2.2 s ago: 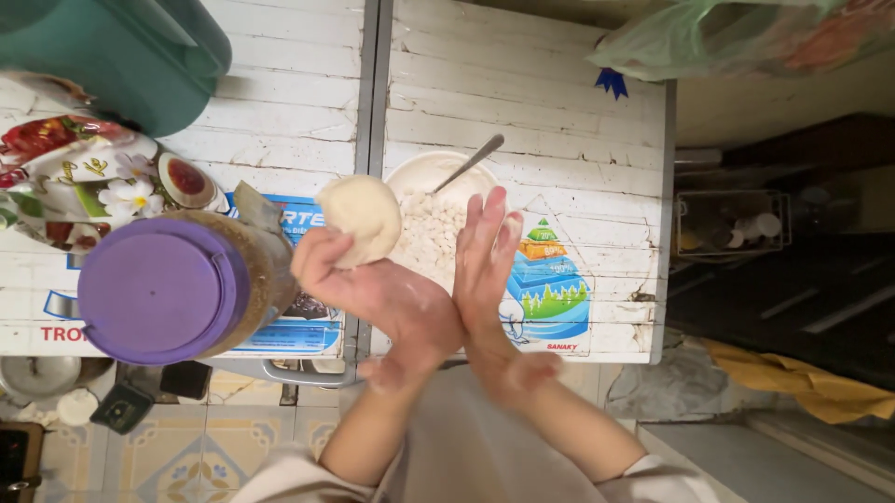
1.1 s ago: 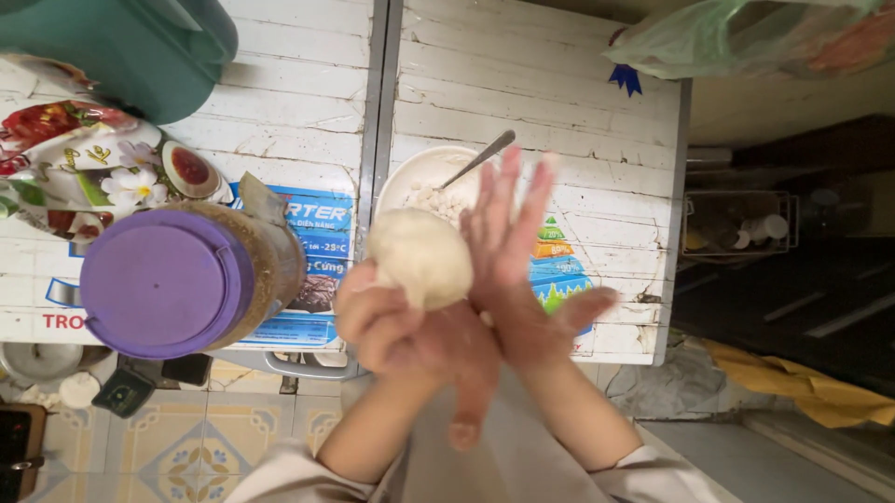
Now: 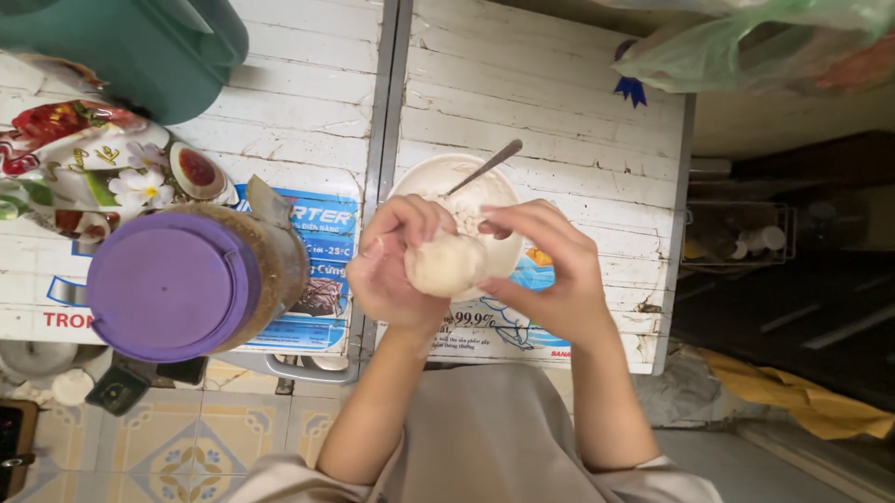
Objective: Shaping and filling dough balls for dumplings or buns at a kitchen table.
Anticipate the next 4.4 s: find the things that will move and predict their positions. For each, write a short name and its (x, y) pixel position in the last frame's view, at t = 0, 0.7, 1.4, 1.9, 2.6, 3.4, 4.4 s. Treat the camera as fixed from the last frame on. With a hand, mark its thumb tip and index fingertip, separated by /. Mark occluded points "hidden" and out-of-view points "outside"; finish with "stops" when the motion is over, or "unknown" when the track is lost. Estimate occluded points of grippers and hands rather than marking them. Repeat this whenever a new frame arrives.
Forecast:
large lump of white dough: (447, 264) (490, 271) (452, 238) (459, 223) (512, 257) (433, 229) (392, 234)
small dough piece: hidden hidden (627, 189) (443, 289) hidden hidden (479, 309)
left hand: (372, 247)/(413, 241) (437, 247)/(455, 263) (352, 224)/(407, 225) (370, 217)/(423, 210) (423, 241)/(441, 202) (406, 363)/(409, 258) (392, 309)/(385, 284)
right hand: (486, 270)/(494, 207) (533, 217)/(530, 223) (627, 189)/(630, 183) (455, 297)/(530, 262) (413, 286)/(499, 211) (576, 248)/(504, 177) (648, 313)/(505, 178)

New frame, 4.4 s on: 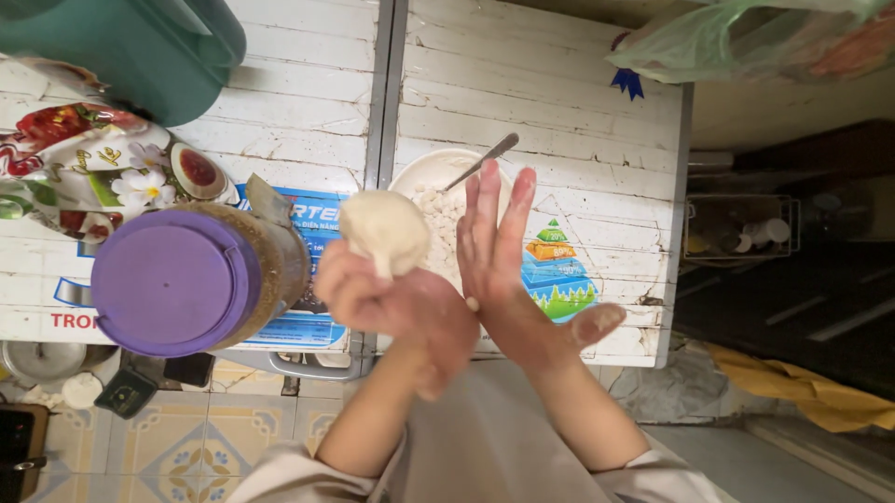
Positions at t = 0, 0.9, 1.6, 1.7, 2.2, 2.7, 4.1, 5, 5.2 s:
large lump of white dough: (385, 231) (448, 287) (478, 282) (478, 281) (454, 222) (451, 208) hidden (355, 199) (414, 207)
small dough piece: hidden hidden hidden hidden hidden (451, 291) hidden hidden (478, 292)
left hand: (386, 305)/(379, 280) (382, 256)/(424, 261) (424, 224)/(447, 261) (424, 217)/(447, 253) (361, 205)/(413, 199) (388, 206)/(424, 196) (390, 226)/(429, 196) (413, 230)/(370, 239) (468, 284)/(411, 242)
right hand: (641, 303)/(498, 172) (463, 276)/(475, 263) (531, 210)/(535, 216) (536, 206)/(540, 211) (509, 258)/(588, 234) (509, 262)/(547, 228) (417, 267)/(458, 237) (618, 261)/(503, 166) (577, 247)/(474, 154)

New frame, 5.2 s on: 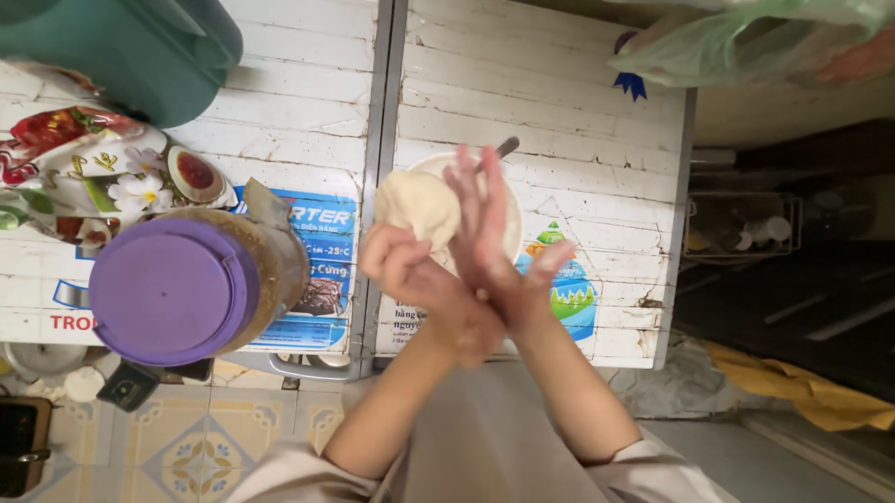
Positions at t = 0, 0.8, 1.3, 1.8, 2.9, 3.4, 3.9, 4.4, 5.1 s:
large lump of white dough: (418, 208) (428, 278) (475, 294) (444, 293) (528, 273) (441, 216) (516, 241) (401, 225) (333, 211)
small dough piece: hidden hidden hidden (626, 178) hidden (428, 299) hidden hidden (456, 319)
left hand: (474, 288)/(415, 244) (369, 210)/(392, 245) (451, 231)/(465, 235) (393, 235)/(414, 261) (444, 229)/(476, 225) (346, 214)/(415, 202) (436, 239)/(478, 226) (387, 313)/(401, 233) (390, 282)/(350, 250)
right hand: (584, 251)/(479, 153) (462, 291)/(459, 231) (509, 235)/(510, 234) (616, 186)/(626, 176) (448, 249)/(501, 197) (505, 305)/(528, 281) (437, 229)/(486, 169) (456, 227)/(456, 168) (571, 300)/(487, 181)

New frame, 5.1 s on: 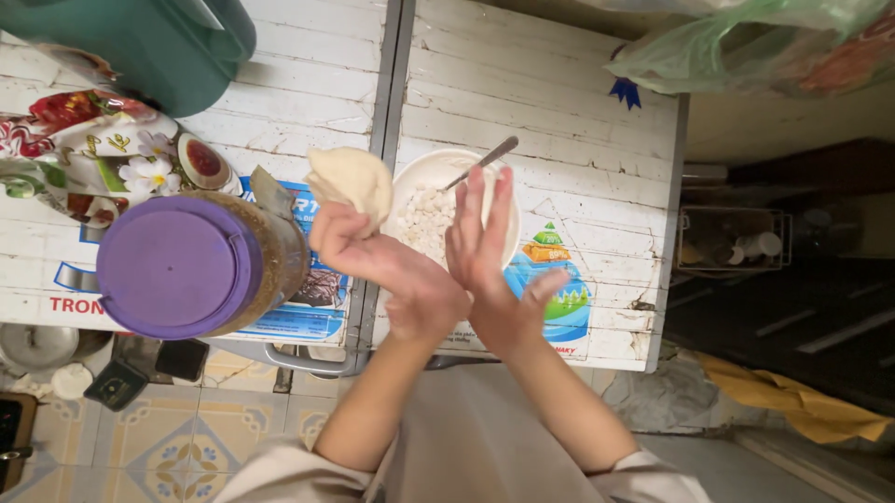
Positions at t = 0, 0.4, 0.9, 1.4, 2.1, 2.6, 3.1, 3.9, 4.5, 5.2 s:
large lump of white dough: (352, 186) (381, 185) (434, 265) (466, 267) (439, 212) (467, 210) (532, 260) (409, 182) (361, 174) (452, 248)
small dough piece: hidden hidden hidden hidden (554, 145) (444, 282) (454, 286) (474, 293) hidden hidden
left hand: (407, 256)/(366, 227) (390, 244)/(372, 205) (380, 199)/(395, 234) (404, 196)/(414, 241) (358, 194)/(396, 193) (403, 196)/(444, 203) (483, 230)/(483, 185) (466, 251)/(406, 204) (375, 234)/(366, 199) (378, 209)/(412, 215)
right hand: (584, 276)/(500, 166) (567, 214)/(531, 142) (453, 276)/(449, 240) (494, 222)/(495, 220) (484, 259)/(608, 169) (466, 258)/(466, 234) (413, 239)/(437, 172) (605, 244)/(505, 142) (528, 214)/(486, 134) (444, 296)/(451, 205)

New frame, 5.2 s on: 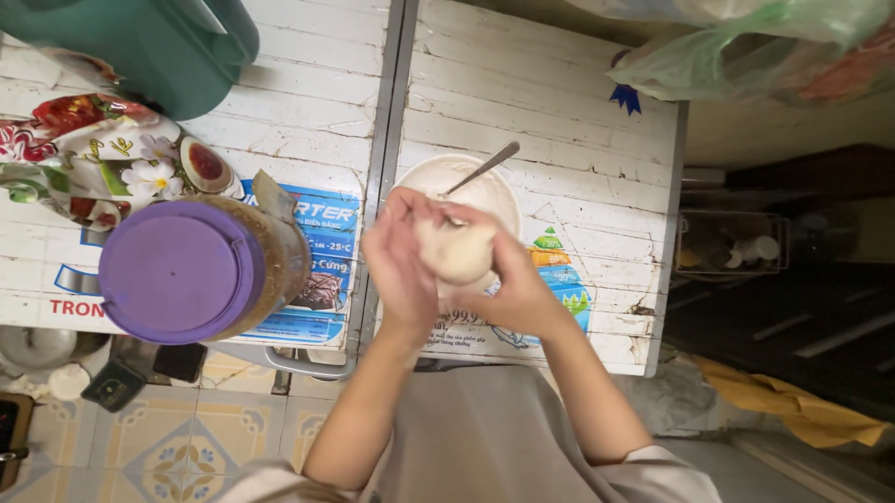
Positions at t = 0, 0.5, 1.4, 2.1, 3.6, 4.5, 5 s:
large lump of white dough: (457, 250) (555, 230) (539, 251) (484, 286) (513, 245) (496, 222) (487, 255)
left hand: (385, 210)/(419, 216) (398, 251)/(445, 233) (515, 248)/(506, 218) (446, 197)/(446, 244) (483, 243)/(458, 195) (467, 247)/(456, 203) (436, 209)/(442, 193)
right hand: (448, 298)/(457, 207) (614, 212)/(576, 193) (520, 246)/(554, 230) (546, 251)/(531, 238) (569, 193)/(534, 224) (544, 193)/(518, 195) (546, 227)/(540, 203)

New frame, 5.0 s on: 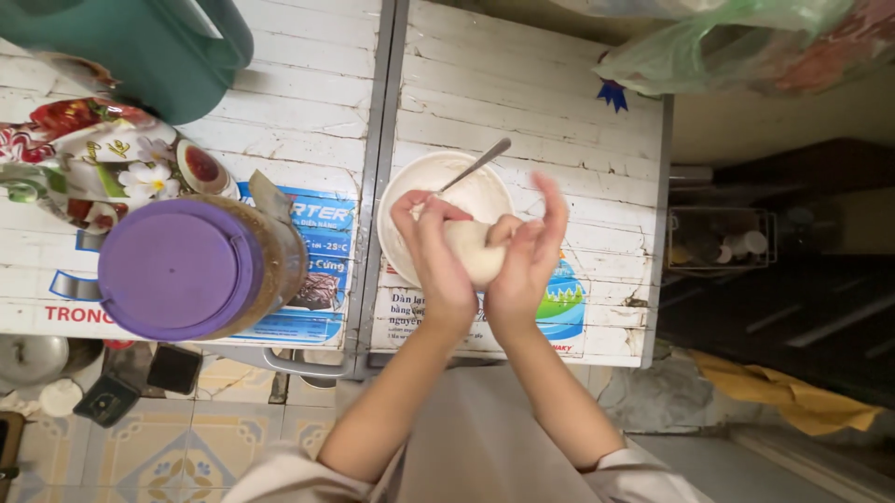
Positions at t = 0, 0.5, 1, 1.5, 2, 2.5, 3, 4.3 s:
large lump of white dough: (474, 251) (462, 257) (487, 253) (515, 240) (525, 234) (532, 226) (529, 226) (548, 236)
left hand: (422, 207)/(427, 192) (395, 195)/(437, 204) (440, 249)/(408, 151) (496, 251)/(449, 175) (495, 254)/(495, 246) (496, 250)/(499, 247) (485, 239)/(465, 225) (422, 222)/(416, 220)
right hand: (530, 221)/(525, 198) (524, 192)/(587, 139) (552, 185)/(455, 166) (568, 187)/(518, 216) (585, 189)/(537, 214) (578, 199)/(548, 201) (568, 203)/(547, 204) (593, 210)/(565, 208)

